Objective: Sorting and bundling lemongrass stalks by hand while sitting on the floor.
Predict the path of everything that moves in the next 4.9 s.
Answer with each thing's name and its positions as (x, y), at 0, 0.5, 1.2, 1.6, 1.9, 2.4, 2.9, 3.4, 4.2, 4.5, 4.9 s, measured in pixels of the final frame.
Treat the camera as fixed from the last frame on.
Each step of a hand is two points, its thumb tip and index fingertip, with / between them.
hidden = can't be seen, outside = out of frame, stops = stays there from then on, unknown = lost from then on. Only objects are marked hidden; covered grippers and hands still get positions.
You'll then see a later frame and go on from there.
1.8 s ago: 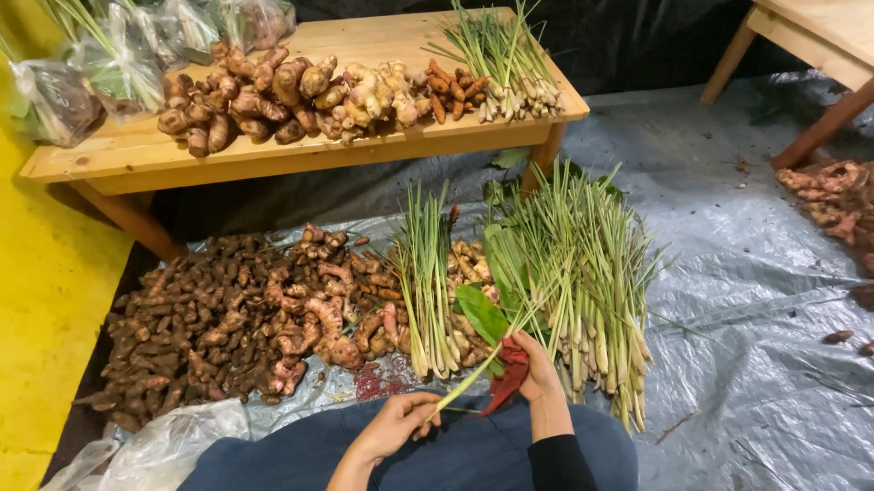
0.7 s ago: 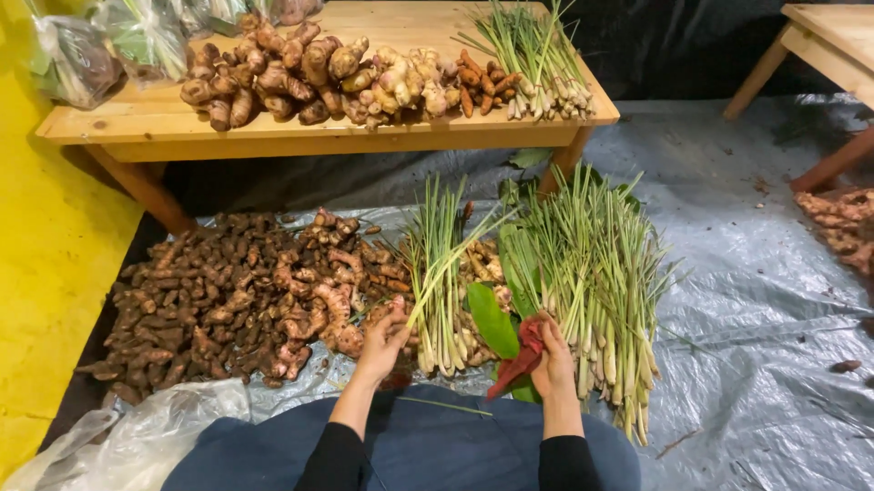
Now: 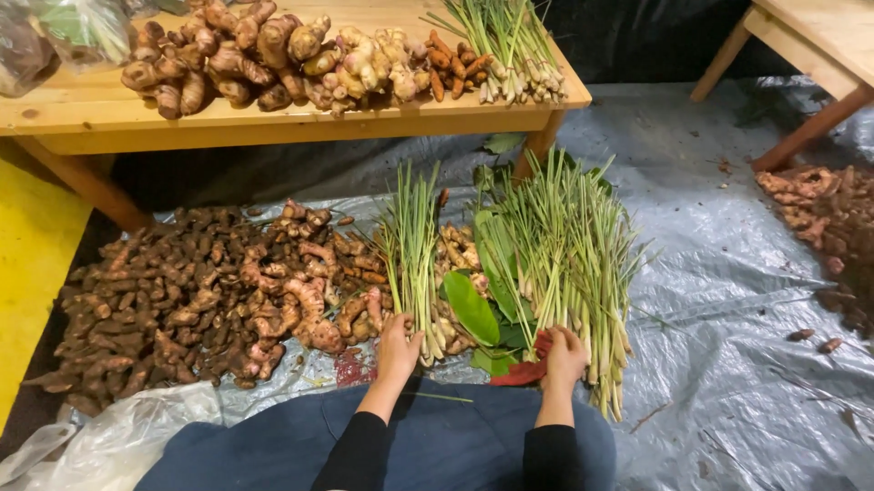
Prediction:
red cloth: (529, 366) (509, 376) (509, 376) (447, 373) (431, 373) (442, 375) (428, 379) (480, 369) (486, 368) (483, 357) (502, 330)
lemongrass stalk: hidden (512, 294) (492, 284) (342, 311) (333, 346) (345, 342) (324, 301) (400, 289) hidden hidden hidden
broad green leaf: (470, 307) (470, 307) (470, 307) (470, 307) (470, 307) (470, 307) (470, 307) (470, 307) (473, 289) (481, 285) (491, 268)
left hand: (422, 334)/(412, 321) (405, 367)/(403, 352) (426, 368)/(422, 355) (404, 354)/(401, 354) (403, 359)/(402, 358) (406, 366)/(406, 358) (379, 341)/(379, 332) (405, 317)/(399, 311) (482, 323)/(473, 314) (455, 310)/(459, 310) (429, 366)/(430, 359)
right hand: (543, 324)/(552, 324) (528, 347)/(534, 346) (455, 353)/(447, 351) (462, 350)/(454, 344) (429, 370)/(431, 350) (451, 355)/(451, 350) (431, 376)/(430, 357) (465, 345)/(495, 327) (478, 334)/(483, 330) (486, 323)/(488, 321) (501, 303)/(530, 288)

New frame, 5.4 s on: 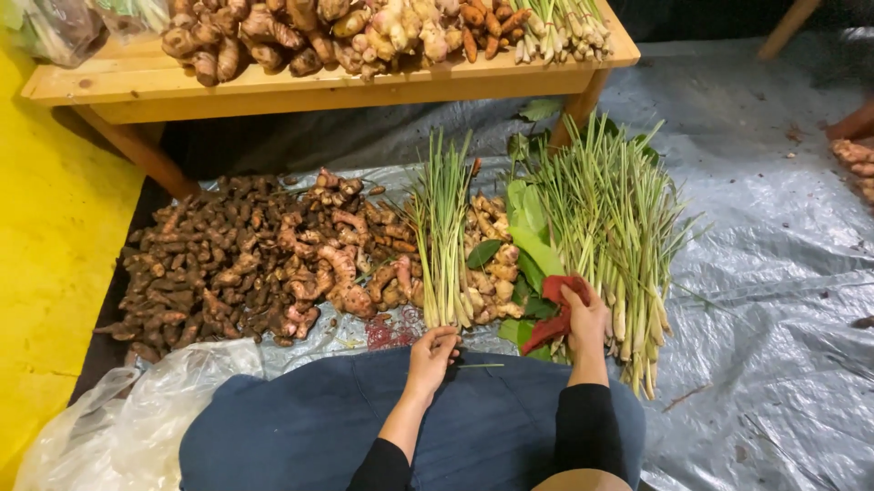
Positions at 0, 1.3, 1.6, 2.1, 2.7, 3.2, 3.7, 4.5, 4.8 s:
red cloth: (554, 311) (536, 330) (509, 326) (465, 323) (474, 333) (462, 343) (486, 319) (460, 338) (456, 336)
pair of lemongrass stalks: hidden (498, 251) (402, 272) (346, 320) (352, 323) (344, 299) (346, 280) (374, 245) (352, 253)
left hand: (454, 339)/(454, 330) (522, 317)/(525, 306) (471, 294)/(478, 301) (432, 319)/(435, 316) (416, 322)/(419, 318) (432, 316)/(424, 308) (433, 303)/(419, 292) (455, 308)/(446, 305) (440, 303)/(430, 297)
right hand: (561, 285)/(576, 273) (523, 313)/(529, 305) (500, 327)/(505, 298) (462, 337)/(469, 292) (485, 317)/(487, 295) (462, 324)/(469, 308) (510, 298)/(494, 290) (461, 321)/(464, 328) (453, 332)/(453, 316)

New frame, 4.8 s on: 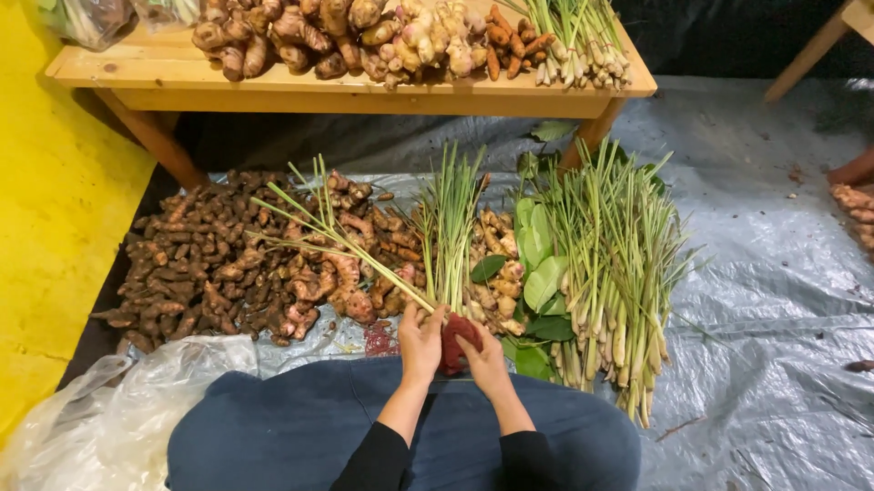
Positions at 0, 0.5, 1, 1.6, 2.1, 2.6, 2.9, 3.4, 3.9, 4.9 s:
red cloth: (457, 344) (467, 347) (539, 323) (570, 322) (503, 337) (500, 356) (495, 364) (506, 360) (519, 354) (521, 364)
pair of lemongrass stalks: (361, 255) (391, 241) (436, 248) hidden hidden hidden hidden hidden hidden hidden
left hand: (445, 310)/(435, 303) (454, 309)/(447, 300) (441, 302)/(437, 288) (447, 294)/(435, 273) (448, 297)/(433, 271) (487, 290)/(484, 276) (491, 283)/(476, 277) (489, 278)/(487, 262) (500, 342)/(515, 315) (481, 354)/(487, 345)
right hand: (455, 339)/(456, 324) (477, 326)/(468, 328) (571, 307)/(556, 299) (626, 306)/(598, 298) (494, 340)/(499, 334) (490, 342)/(489, 338) (488, 355)/(483, 346) (496, 341)/(493, 334) (511, 326)/(509, 320) (537, 328)/(523, 333)

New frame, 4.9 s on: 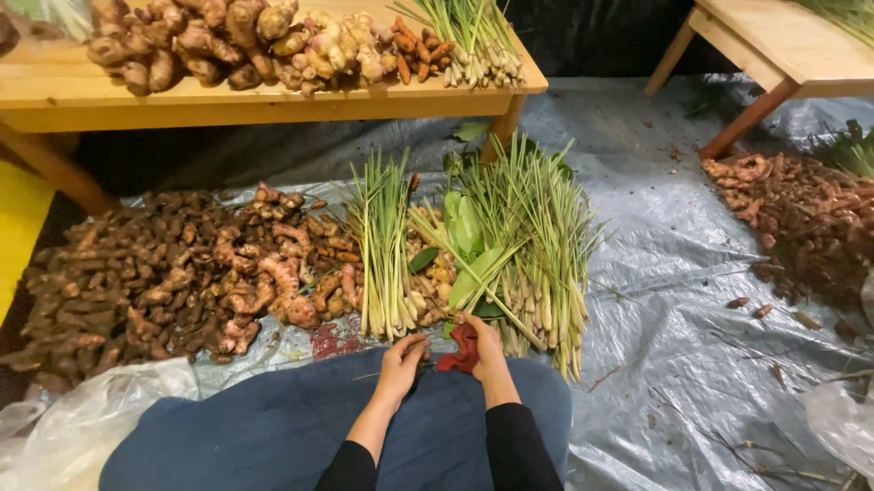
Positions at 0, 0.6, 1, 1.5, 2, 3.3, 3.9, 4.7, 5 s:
red cloth: (460, 349) (424, 368) (396, 390) (409, 338) (384, 338) (409, 363) (426, 367) (414, 355) (404, 358)
lemongrass stalk: (492, 273) (454, 295) (405, 251) (294, 268) (287, 324) (351, 272) (359, 230) hidden hidden
lemongrass stalk: hidden hidden hidden (471, 301) (471, 301) (471, 301) (475, 289) (449, 257) (425, 280)
left hand: (421, 347)/(427, 338) (390, 354)/(390, 341) (397, 339)/(391, 332) (351, 321)/(358, 314) (364, 333)/(368, 329) (352, 320)/(356, 315) (364, 286)/(360, 278) (370, 293)/(368, 279) (389, 321)/(390, 315)
right hand: (471, 313)/(459, 320) (417, 334)/(421, 336) (382, 387)/(390, 384) (415, 326)/(412, 312) (387, 318)/(396, 310) (414, 320)/(414, 325) (432, 338)/(440, 333) (423, 322)/(421, 315) (419, 320)/(412, 309)

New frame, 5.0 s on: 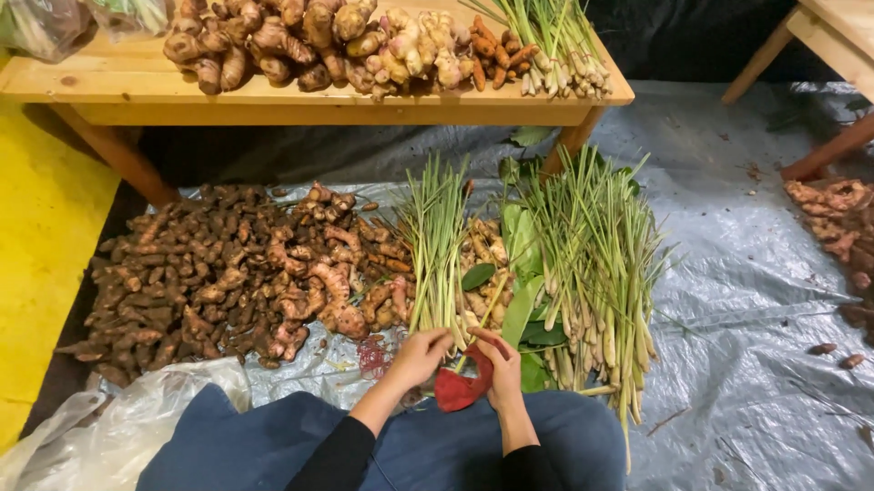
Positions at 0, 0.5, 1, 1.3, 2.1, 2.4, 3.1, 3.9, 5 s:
red cloth: (463, 383) (448, 371) (458, 375) (468, 345) (466, 357) (469, 361) (512, 351) (457, 369) (459, 368)
lemongrass stalk: (493, 303) (357, 278) (354, 346) (362, 342) (359, 379) (376, 356) (430, 288) hidden hidden
lemongrass stalk: hidden hidden hidden hidden hidden hidden (563, 279) (444, 271) (360, 309)
left hand: (448, 341)/(448, 333) (434, 339)/(431, 330) (455, 352)/(454, 348) (441, 339)/(438, 339) (462, 345)/(452, 353) (455, 342)/(453, 347) (425, 327)/(425, 316) (427, 327)/(430, 318) (442, 335)/(436, 332)
right hand: (482, 344)/(473, 330) (462, 352)/(463, 324) (474, 340)/(472, 333) (495, 328)/(484, 318) (485, 332)/(480, 323) (491, 330)/(484, 327) (547, 320)/(551, 316) (440, 360)/(446, 340) (471, 333)/(473, 322)

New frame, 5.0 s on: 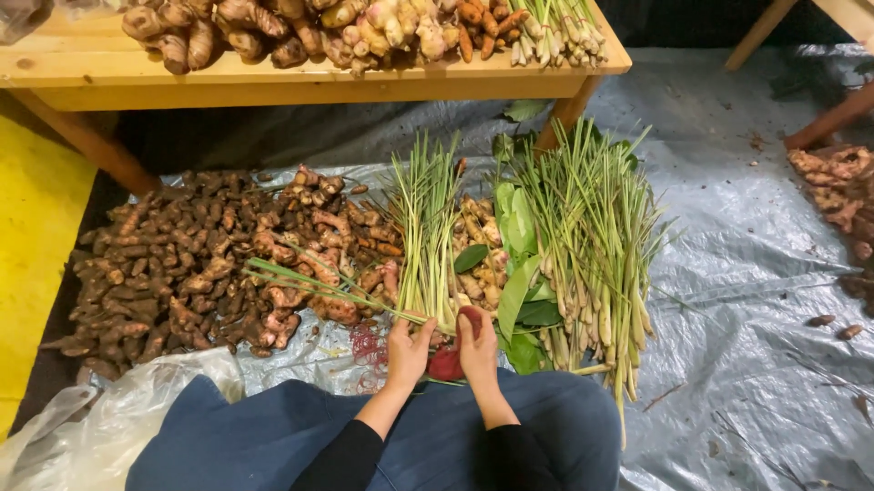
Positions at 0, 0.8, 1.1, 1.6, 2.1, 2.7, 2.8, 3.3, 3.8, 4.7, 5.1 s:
red cloth: (451, 353) (445, 342) (447, 352) (498, 346) (542, 335) (524, 342) (520, 341) (454, 365) (473, 378) (447, 357) (445, 383)
lemongrass stalk: (348, 296) (343, 287) (349, 276) (413, 254) hidden hidden hidden hidden hidden hidden hidden
small bunch of lemongrass stalks: hidden hidden hidden hidden (569, 239) (542, 247) (536, 248) (473, 264) (461, 277) (385, 272) (324, 273)
left hand: (433, 321)/(427, 318) (422, 316)/(416, 301) (435, 326)/(433, 312) (425, 318)/(420, 307) (430, 325)/(433, 298) (428, 330)/(428, 302) (430, 327)/(427, 302) (441, 337)/(445, 325) (440, 337)/(442, 319) (442, 339)/(453, 329) (396, 305)/(384, 276)
right hand: (462, 318)/(464, 307) (445, 330)/(450, 318) (449, 325)/(451, 316) (511, 305)/(521, 306) (550, 312)/(574, 294) (530, 309)/(527, 307) (527, 311)/(525, 309) (443, 350)/(443, 340) (461, 358)/(466, 363) (445, 363)/(442, 344) (429, 361)/(428, 331)

